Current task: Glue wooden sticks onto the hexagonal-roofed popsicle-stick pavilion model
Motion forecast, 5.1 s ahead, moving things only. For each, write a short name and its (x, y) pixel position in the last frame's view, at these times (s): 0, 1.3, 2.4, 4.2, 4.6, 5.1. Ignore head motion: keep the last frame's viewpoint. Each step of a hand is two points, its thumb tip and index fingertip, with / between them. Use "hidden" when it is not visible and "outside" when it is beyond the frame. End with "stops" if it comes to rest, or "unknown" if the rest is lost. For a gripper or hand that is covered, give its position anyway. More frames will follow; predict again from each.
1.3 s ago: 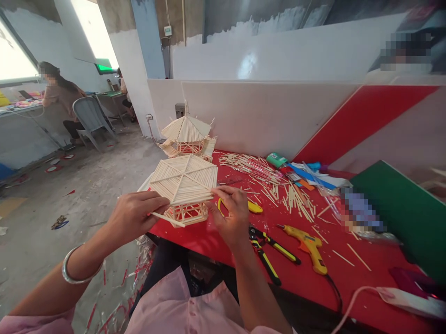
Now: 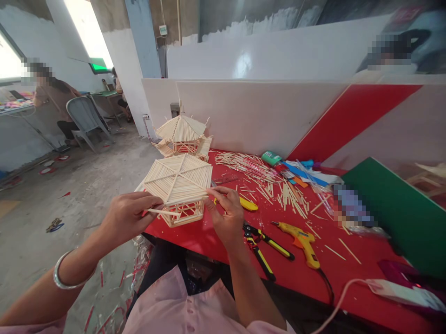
yellow and black cutting pliers: (258, 240) (258, 240) (258, 240) (219, 279) (237, 277) (245, 272)
long wooden stick: (162, 212) (164, 205) (166, 206) (199, 236) (219, 239) (219, 234)
thin wooden stick: (185, 199) (186, 199) hidden (233, 233) (250, 232) (251, 230)
left hand: (154, 205)/(161, 207) (154, 207)/(163, 209) (155, 204)/(162, 208) (199, 242)/(192, 256) (217, 243)/(216, 255) (228, 241)/(217, 253)
right hand: (207, 198)/(205, 190) (208, 200)/(204, 192) (256, 265)/(267, 239) (215, 307)/(201, 255) (228, 300)/(216, 262) (238, 295)/(225, 261)

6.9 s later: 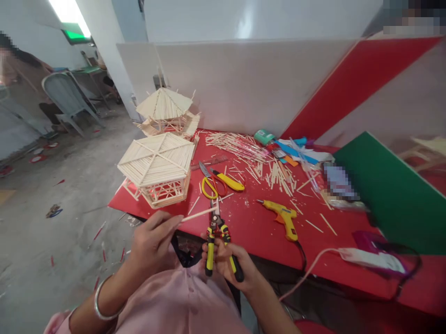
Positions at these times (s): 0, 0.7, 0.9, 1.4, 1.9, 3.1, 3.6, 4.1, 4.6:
yellow and black cutting pliers: (219, 236) (220, 192) (235, 216) (227, 221) stops
long wooden stick: (198, 214) (115, 156) (123, 179) (117, 166) (126, 172) (129, 161) (125, 160) stops
yellow-handled scissors: (208, 184) (208, 184) (208, 184) (208, 184) (208, 184) (208, 184) (208, 184) (214, 175) (222, 165)
left hand: (172, 226)/(184, 219) (100, 169)/(108, 166) (97, 193)/(102, 186) (102, 168)/(110, 168) (105, 178)/(112, 175) (113, 174)/(115, 173) (113, 172)/(115, 172) unknown
right hand: (220, 255)/(211, 242) (202, 215)/(203, 193) (227, 227)/(231, 206) (228, 232)/(230, 211) (222, 194)/(225, 190) (272, 180)/(272, 176) (218, 185)/(219, 186) (214, 178)/(217, 171) (211, 177)/(216, 173)

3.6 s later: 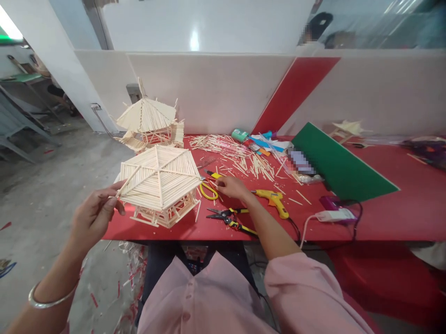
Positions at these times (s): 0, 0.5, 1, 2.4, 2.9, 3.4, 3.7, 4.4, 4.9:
long wooden stick: (128, 182) (128, 181) (128, 181) (140, 197) hidden hidden hidden (137, 183) (171, 263)
yellow-handled scissors: (207, 188) (210, 178) (215, 167) (223, 172) stops
right hand: (218, 187)/(218, 188) (210, 180)/(211, 173) (207, 180)/(210, 175) (194, 196)/(192, 186) (197, 197)/(193, 188) (202, 197)/(195, 186) (211, 189)/(206, 186) (217, 173)/(214, 174) (223, 193)/(214, 190)

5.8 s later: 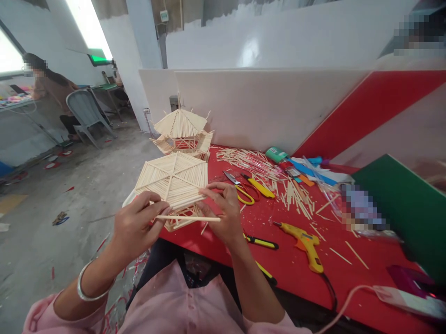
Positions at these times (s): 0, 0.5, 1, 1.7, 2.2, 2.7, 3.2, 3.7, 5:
yellow hot glue gun: (305, 241) (305, 241) (305, 241) (305, 241) (308, 242) (320, 234) (272, 215) (260, 215) (205, 204)
long wooden stick: (188, 218) (181, 221) (185, 223) (180, 215) (195, 190) (209, 196) (211, 196) (211, 195) (190, 159)
thin wooden stick: (187, 202) (187, 203) (189, 203) (184, 202) (193, 197) (194, 198) hidden hidden (188, 185)
left hand: (163, 210)/(170, 207) (159, 212)/(170, 207) (160, 215)/(168, 207) (160, 207)/(169, 203) (178, 197)/(170, 200) (179, 200)/(167, 198) (178, 202)/(170, 201) (178, 202)/(172, 197) (167, 189)/(166, 193)
right hand: (200, 202)/(199, 191) (201, 203)/(206, 190) (200, 206)/(203, 191) (218, 218)/(221, 201) (306, 251)/(310, 246) (312, 248)/(317, 247) (252, 223)/(269, 232) (245, 223)/(259, 236) (203, 212)/(213, 209)

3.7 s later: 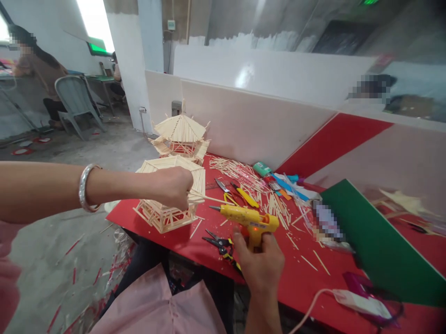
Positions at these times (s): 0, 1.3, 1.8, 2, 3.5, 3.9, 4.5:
yellow hot glue gun: (252, 221) (201, 206) (288, 232) (328, 273) (276, 212) (263, 201) (262, 216)
long translucent glue stick: hidden hidden hidden hidden hidden (369, 172) outside
long wooden stick: (211, 199) (195, 163) (213, 256) (246, 225) (242, 218) hidden hidden
thin wooden stick: hidden (187, 187) (195, 233) (230, 220) (204, 207) stops
left hand: (179, 203)/(176, 198) (170, 189)/(167, 193) (176, 250)/(175, 252) (223, 233)/(222, 234) (267, 218)/(261, 223) (257, 206)/(255, 213) (256, 225)/(253, 220)
right hand: (238, 227)/(249, 240) (202, 215)/(211, 212) (265, 236)/(282, 255) (305, 270)/(320, 294) (295, 199)/(304, 198) (320, 173)/(318, 176) (340, 238)/(322, 234)

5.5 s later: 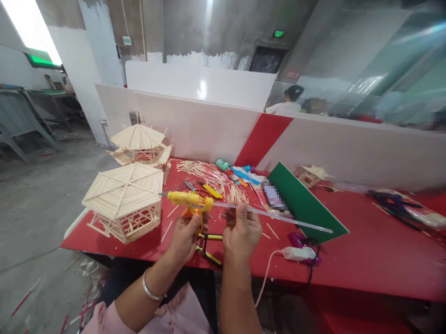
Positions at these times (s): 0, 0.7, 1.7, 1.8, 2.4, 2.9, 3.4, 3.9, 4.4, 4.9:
yellow hot glue gun: (194, 203) (192, 204) (190, 205) (188, 203) (190, 200) (190, 200) (189, 199) (188, 199) (188, 199) (184, 201)
long translucent glue stick: (273, 216) (260, 214) (258, 212) (268, 215) (271, 211) (267, 207) (270, 207) (266, 206) (266, 206) (262, 205)
left hand: (200, 213)/(203, 213) (198, 215)/(200, 213) (196, 216)/(200, 215) (194, 214)/(199, 213) (193, 210)/(205, 211) (193, 209)/(206, 210) (192, 208)/(204, 209) (192, 207)/(204, 209) (191, 209)/(203, 209) (186, 210)/(200, 211)
right hand: (242, 203)/(234, 205) (235, 204)/(230, 206) (229, 200)/(222, 202) (224, 199)/(223, 200) (222, 191)/(220, 193) (219, 188)/(220, 190) (218, 188)/(218, 189) (217, 187)/(218, 188) (216, 188)/(217, 189) (212, 188)/(211, 190)

